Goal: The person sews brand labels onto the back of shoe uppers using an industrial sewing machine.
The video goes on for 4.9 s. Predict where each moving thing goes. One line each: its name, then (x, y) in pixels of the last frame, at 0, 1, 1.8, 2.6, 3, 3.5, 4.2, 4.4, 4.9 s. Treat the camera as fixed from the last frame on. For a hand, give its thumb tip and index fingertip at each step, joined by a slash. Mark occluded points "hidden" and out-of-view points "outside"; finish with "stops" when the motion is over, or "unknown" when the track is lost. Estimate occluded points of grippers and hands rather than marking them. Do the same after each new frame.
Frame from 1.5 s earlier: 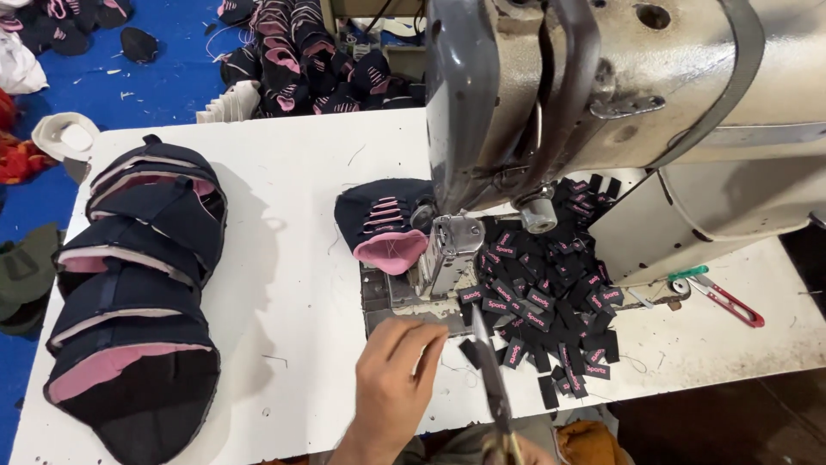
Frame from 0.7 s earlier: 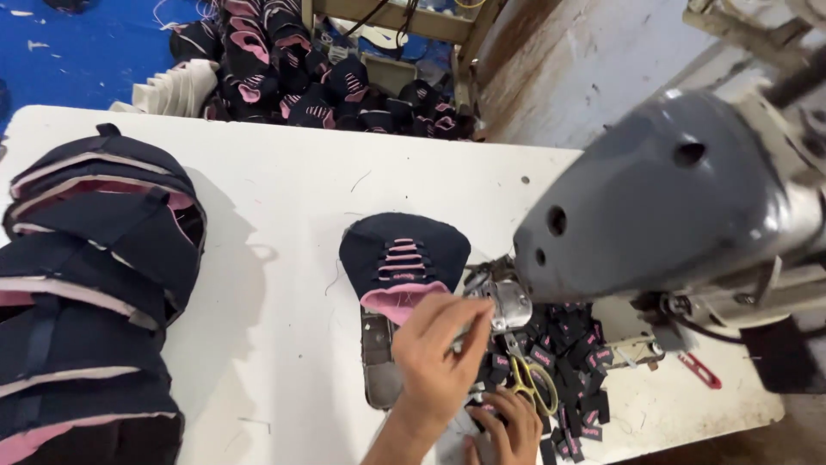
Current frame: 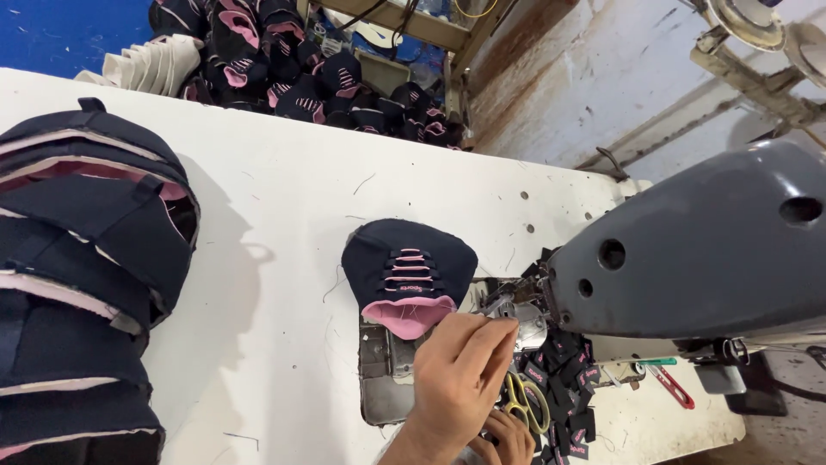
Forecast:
navy shoe upper with pink laces: (67, 355) (67, 355) (67, 355) outside outside outside outside (436, 461) outside
navy shoe upper with pink lining: (80, 437) (80, 437) (80, 437) outside (335, 460) (374, 428) (56, 399) (85, 430) (87, 448)
left hand: (510, 335)/(506, 324) (519, 334)/(520, 319) (431, 460)/(379, 415) outside outside/(396, 441) (359, 422)/(290, 390) outside outside (455, 431)/(410, 406)
right hand: (465, 442)/(471, 432) (537, 316)/(539, 309) (578, 369)/(576, 367) (520, 462)/(514, 450) outside outside outside/(476, 444) outside/(480, 439) outside/(473, 435)

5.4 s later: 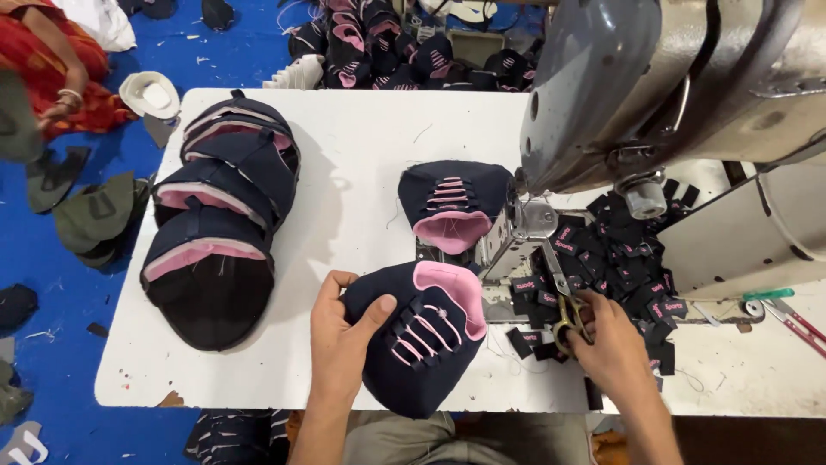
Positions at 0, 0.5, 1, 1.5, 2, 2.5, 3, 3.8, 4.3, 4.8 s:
brass-handled scissors: (565, 297) (548, 379) (514, 374) (535, 391) (509, 387) (504, 379) (562, 344) (589, 298) (611, 308) (611, 308)
navy shoe upper with pink laces: (416, 336) (398, 338) (399, 343) (399, 341) (395, 342) (398, 347) (369, 323) (404, 339) (427, 291) (483, 248)
left hand: (391, 295)/(371, 287) (378, 297)/(353, 287) (386, 297)/(362, 285) (382, 297)/(359, 286) (379, 300)/(356, 290) (388, 304)/(363, 293) (367, 295)/(333, 294) (378, 306)/(355, 297) (423, 238)/(400, 234) (506, 176)/(487, 156)
right hand: (572, 327)/(582, 293) (552, 419)/(564, 369) (533, 413)/(529, 364) (534, 420)/(540, 372) (521, 421)/(525, 373) (547, 413)/(519, 365) (564, 379)/(578, 339) (583, 343)/(583, 315) (447, 305)/(453, 305) (531, 260)/(524, 272)

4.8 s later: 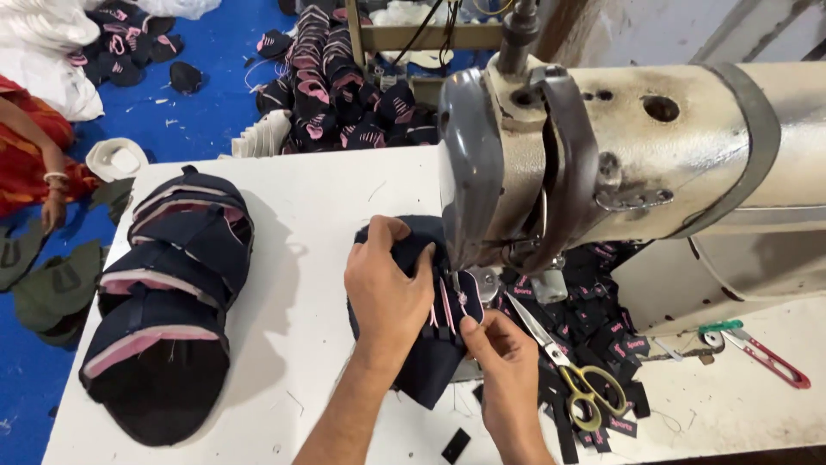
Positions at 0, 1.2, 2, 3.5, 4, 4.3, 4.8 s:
navy shoe upper with pink laces: (419, 316) (390, 308) (390, 308) (388, 311) (391, 309) (402, 312) (416, 324)
black label with pink lettering: (456, 446) (461, 444) (452, 455) (456, 306) stops
left hand: (428, 249)/(404, 234) (442, 446)/(436, 441) outside/(439, 456) (444, 314)/(434, 313) (445, 310)/(431, 310) (443, 300)/(397, 260) (445, 296)/(399, 254)
right hand: (468, 324)/(464, 336) (501, 449)/(489, 438) (460, 459)/(461, 447) (463, 334)/(455, 331) (459, 325)/(457, 334) (462, 324)/(457, 336) (466, 320)/(456, 333)

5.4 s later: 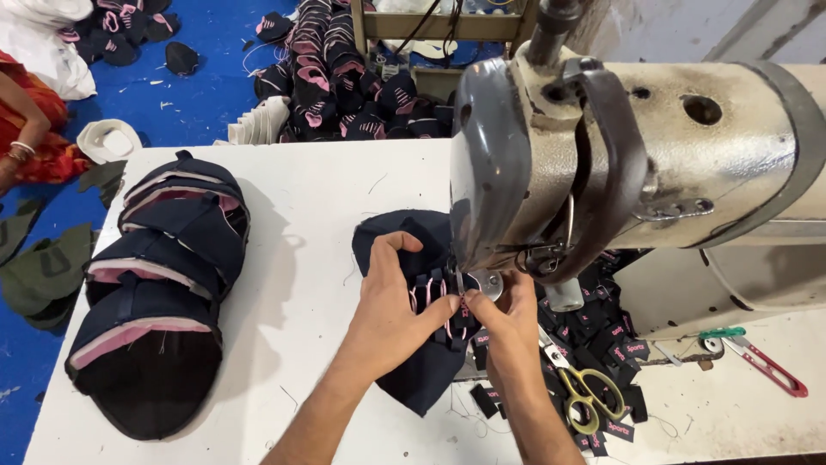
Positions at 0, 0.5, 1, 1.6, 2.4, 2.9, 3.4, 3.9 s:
navy shoe upper with pink laces: (423, 323) (426, 318) (424, 316) (428, 307) (429, 309) (429, 308) (427, 304) (423, 301)
left hand: (453, 300)/(412, 247) (457, 296)/(414, 244) (457, 293)/(414, 239) (452, 287)/(414, 237) (458, 292)/(415, 237) (461, 302)/(415, 239) (454, 292)/(410, 231) (457, 296)/(405, 228)
right hand: (474, 294)/(494, 254) (484, 280)/(487, 268) (481, 281)/(482, 273) (788, 290)/(811, 262) (499, 327)/(478, 337) (477, 315)/(469, 343) (474, 309)/(458, 336) (474, 302)/(472, 344)

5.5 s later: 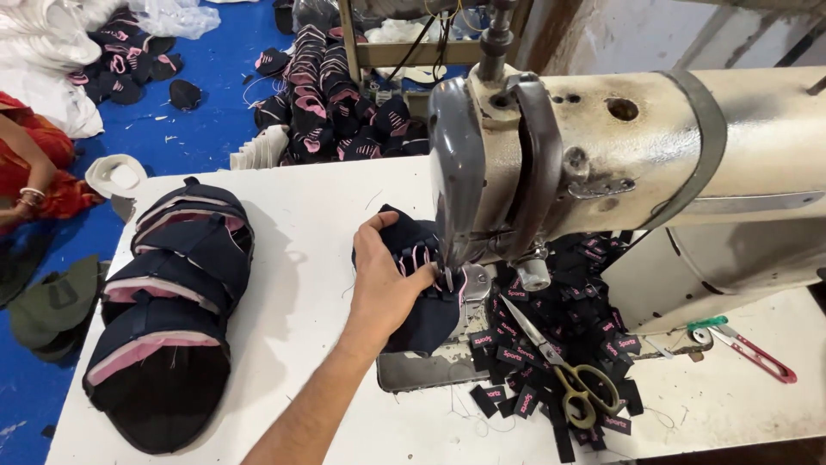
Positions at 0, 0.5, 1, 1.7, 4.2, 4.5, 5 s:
brass-handled scissors: (560, 363) (560, 363) (560, 363) (600, 351) (551, 342) stops
navy shoe upper with pink laces: (416, 278) (419, 276) (418, 278) (398, 286) (484, 351) (476, 331) (489, 329)
black label with pink lettering: (443, 274) (446, 273) (447, 278) hidden hidden hidden (450, 296)
left hand: (434, 269)/(391, 220) (433, 266)/(395, 217) (434, 264)/(394, 213) (397, 201)/(396, 199) (464, 307)/(447, 300) (455, 299)/(443, 307) (447, 299)/(441, 304)

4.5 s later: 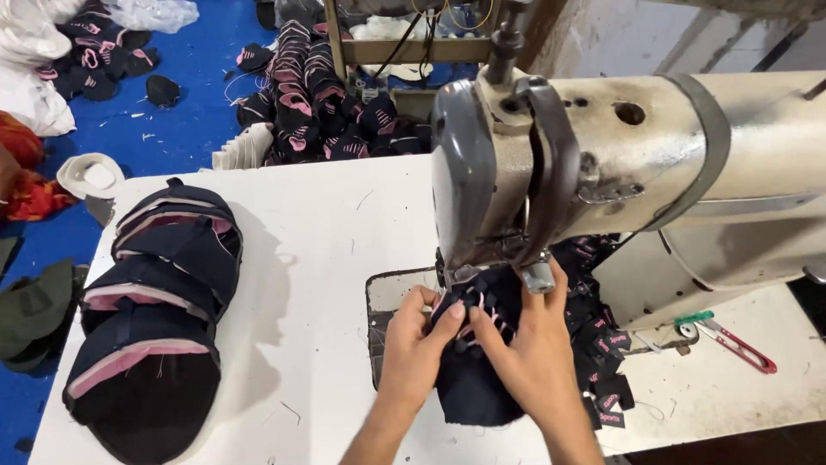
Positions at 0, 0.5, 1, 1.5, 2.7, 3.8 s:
navy shoe upper with pink laces: (480, 342) (493, 339) (497, 336) (497, 335) (493, 327) (487, 317)
left hand: (458, 309)/(445, 317) (450, 310)/(443, 315) (456, 319)/(448, 310) (453, 316)/(449, 314) (454, 318)/(451, 315) (463, 332)/(443, 301)
right hand: (474, 312)/(514, 262) (475, 294)/(470, 272) (474, 302)/(479, 300) (471, 296)/(464, 271) (474, 307)/(479, 269) (472, 284)/(469, 281)

